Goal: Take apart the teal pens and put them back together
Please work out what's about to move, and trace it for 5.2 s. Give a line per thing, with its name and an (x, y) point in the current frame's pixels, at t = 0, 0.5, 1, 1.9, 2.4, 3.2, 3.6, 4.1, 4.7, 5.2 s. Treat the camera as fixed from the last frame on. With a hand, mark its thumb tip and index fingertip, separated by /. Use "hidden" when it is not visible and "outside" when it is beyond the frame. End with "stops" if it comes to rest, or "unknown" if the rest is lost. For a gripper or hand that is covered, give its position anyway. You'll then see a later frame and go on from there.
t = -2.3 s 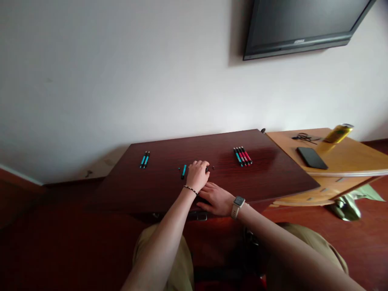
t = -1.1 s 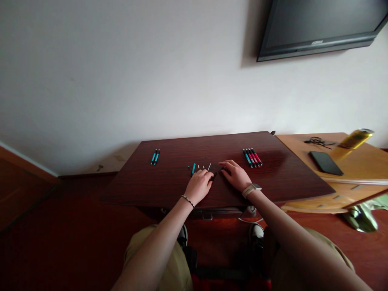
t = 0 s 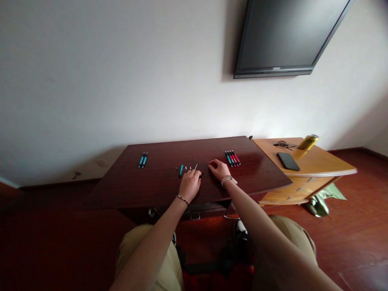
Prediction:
right hand: (210, 166)/(210, 165) (210, 167)/(210, 165) (214, 169)/(215, 164) (206, 172)/(207, 166) (206, 173)/(207, 168) (208, 169)/(205, 169) (208, 168)/(206, 168) (208, 170)/(208, 167) (206, 177)/(205, 170) (210, 180)/(204, 169)

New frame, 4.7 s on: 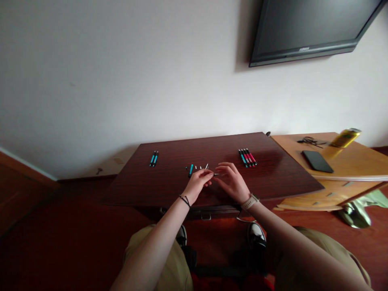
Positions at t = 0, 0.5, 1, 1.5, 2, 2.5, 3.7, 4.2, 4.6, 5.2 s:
right hand: (217, 179)/(216, 171) (221, 181)/(215, 169) (222, 179)/(215, 170) (222, 176)/(218, 167) (221, 173)/(217, 165) (220, 170)/(214, 167) (226, 164)/(222, 166) stops

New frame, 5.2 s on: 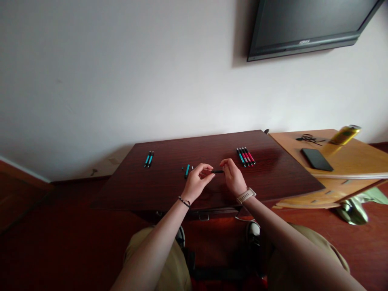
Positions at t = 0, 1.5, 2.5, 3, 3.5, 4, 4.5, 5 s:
black pen barrel: (218, 171) (211, 177) (219, 174) (230, 169) stops
thin white ink refill: (203, 167) (203, 167) (202, 170) (201, 170) (202, 169) (202, 168) (203, 167) (199, 174)
left hand: (214, 175)/(213, 171) (212, 183)/(210, 185) (197, 177)/(196, 178) (198, 177)/(197, 178) (199, 175)/(197, 177) (200, 173)/(199, 175) (201, 170)/(200, 172) (196, 179)/(194, 182)
right hand: (225, 165)/(222, 167) (213, 175)/(211, 179) (218, 177)/(218, 177) (228, 171)/(228, 171) (228, 171)/(228, 168) (229, 173)/(230, 162) stops

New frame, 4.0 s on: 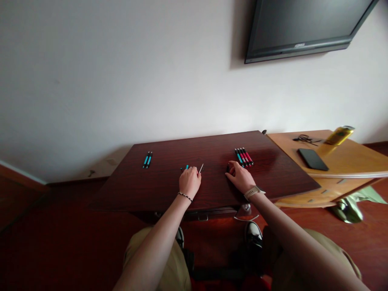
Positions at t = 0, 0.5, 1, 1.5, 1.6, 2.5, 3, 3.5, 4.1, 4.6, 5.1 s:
thin white ink refill: (201, 168) (202, 167) (198, 175) (200, 177) (201, 176) (206, 168) (213, 168) (218, 170) stops
left hand: (199, 173)/(198, 176) (199, 170)/(198, 173) (195, 180)/(193, 182) (197, 181)/(196, 184) (198, 180)/(197, 183) (204, 171)/(202, 174) (207, 171)/(207, 173) (210, 173)/(210, 175) stops
right hand: (228, 173)/(229, 163) (228, 174)/(229, 163) (228, 173)/(229, 163) (227, 173)/(229, 163) (227, 173)/(229, 163) (227, 172)/(228, 164) (228, 168)/(228, 167) (228, 167)/(226, 165) (226, 169)/(223, 168) (223, 171)/(220, 170) (223, 171)/(220, 170)

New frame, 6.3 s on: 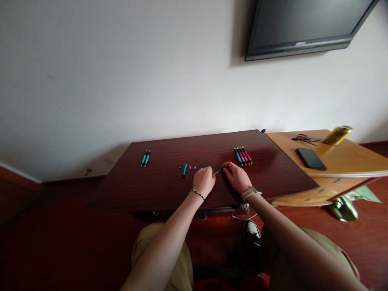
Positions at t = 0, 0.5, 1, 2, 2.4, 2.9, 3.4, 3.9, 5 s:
black pen barrel: (224, 168) (224, 168) (225, 166) (218, 166) (216, 166) (216, 166) (213, 167) stops
thin white ink refill: (218, 171) (218, 171) (217, 170) (210, 171) (209, 171) (210, 172) (210, 170) (213, 174) (212, 175)
left hand: (212, 174)/(211, 175) (212, 174)/(211, 175) (210, 173)/(210, 176) (204, 176)/(204, 178) (203, 175)/(204, 177) (205, 175)/(206, 177) (206, 174)/(207, 176) (200, 177)/(200, 180) (178, 168)/(178, 171)
right hand: (225, 169)/(222, 168) (226, 168)/(223, 167) (229, 166)/(227, 165) (220, 163)/(219, 166) (218, 162)/(218, 166) (218, 162)/(219, 166) (212, 169)/(211, 171) (217, 167)/(214, 167) (214, 168)/(212, 169)

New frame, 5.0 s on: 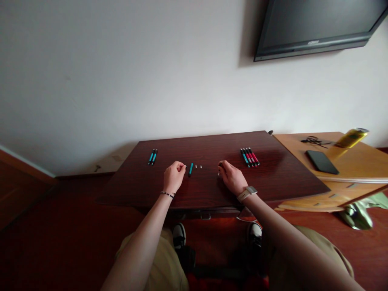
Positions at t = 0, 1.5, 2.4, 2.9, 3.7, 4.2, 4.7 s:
black pen barrel: (220, 169) (225, 162) (223, 167) stops
left hand: (184, 166)/(184, 169) (186, 167)/(188, 167) (194, 167)/(194, 166) (197, 166)/(198, 167) stops

